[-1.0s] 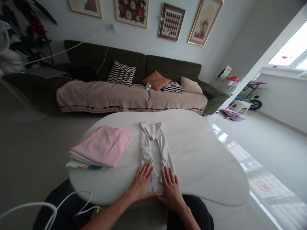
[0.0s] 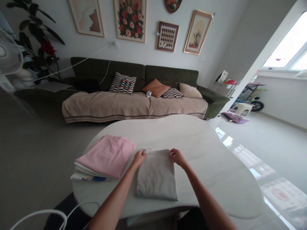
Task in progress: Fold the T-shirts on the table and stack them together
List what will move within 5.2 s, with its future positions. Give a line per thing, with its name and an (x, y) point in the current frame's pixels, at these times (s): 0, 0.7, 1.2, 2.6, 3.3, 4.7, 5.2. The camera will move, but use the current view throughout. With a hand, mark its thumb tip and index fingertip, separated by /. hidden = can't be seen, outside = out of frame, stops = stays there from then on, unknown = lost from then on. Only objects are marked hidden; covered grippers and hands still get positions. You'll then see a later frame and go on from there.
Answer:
light grey T-shirt with blue lettering: (157, 174) (156, 172) (155, 174) (163, 182) (163, 176) (171, 168) (195, 141)
left hand: (147, 155)/(146, 157) (152, 157)/(152, 149) (153, 163)/(150, 152) (153, 172)/(153, 163) (150, 154)/(148, 153) (139, 190)/(142, 181) unknown
right hand: (170, 157)/(170, 157) (164, 158)/(165, 151) (157, 165)/(161, 154) unknown

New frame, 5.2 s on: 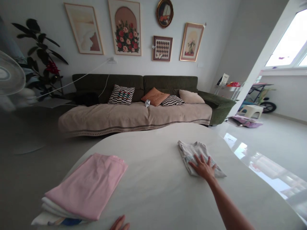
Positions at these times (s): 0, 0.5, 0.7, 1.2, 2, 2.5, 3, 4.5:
pink T-shirt with colourful print: (89, 184) (89, 184) (89, 184) (85, 187) hidden hidden (155, 201) (157, 197)
right hand: (190, 162)/(195, 155) (186, 164)/(190, 158) (159, 168)/(163, 160) (117, 170)/(119, 164) unknown

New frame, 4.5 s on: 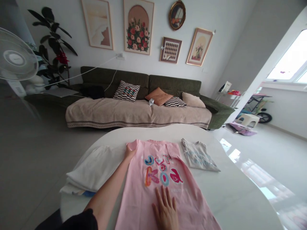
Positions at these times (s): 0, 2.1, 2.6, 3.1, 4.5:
pink T-shirt with colourful print: (161, 182) (167, 186) (166, 185) (167, 184) (163, 175)
left hand: (136, 148)/(132, 144) (143, 141)/(142, 141) (142, 139)/(141, 140) (142, 158)/(141, 152) (144, 181)/(147, 169)

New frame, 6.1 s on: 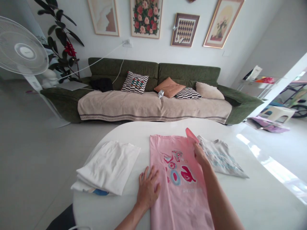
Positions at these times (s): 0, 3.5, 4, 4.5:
left hand: (158, 185)/(160, 171) (185, 151)/(185, 144) (166, 142)/(164, 140) (166, 142)/(164, 140)

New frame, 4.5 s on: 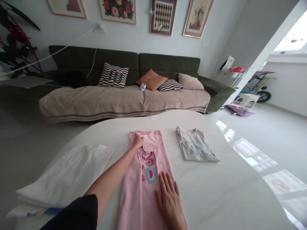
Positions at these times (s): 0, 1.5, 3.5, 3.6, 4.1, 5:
pink T-shirt with colourful print: (148, 178) (149, 178) outside outside (140, 186) (141, 181)
left hand: (143, 138)/(142, 136) (154, 148)/(154, 139) outside outside/(109, 229) (126, 162)/(127, 161) (125, 154)/(122, 148)
right hand: (158, 192)/(160, 175) (158, 192)/(160, 175) outside outside (156, 162)/(156, 162) (160, 154)/(163, 148)

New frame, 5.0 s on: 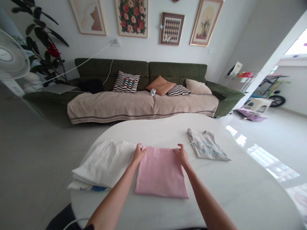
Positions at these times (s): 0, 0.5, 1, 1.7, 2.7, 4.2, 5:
pink T-shirt with colourful print: (161, 172) (162, 172) (162, 171) (160, 171) (161, 201) (170, 186) (209, 155)
left hand: (146, 149)/(143, 145) (161, 171)/(159, 158) (160, 170)/(158, 158) (153, 159)/(149, 149) (158, 201)/(160, 180) (153, 165)/(152, 166) (194, 146)/(193, 142)
right hand: (177, 150)/(178, 145) (163, 168)/(166, 157) (160, 182)/(163, 168) (166, 162)/(170, 151) unknown

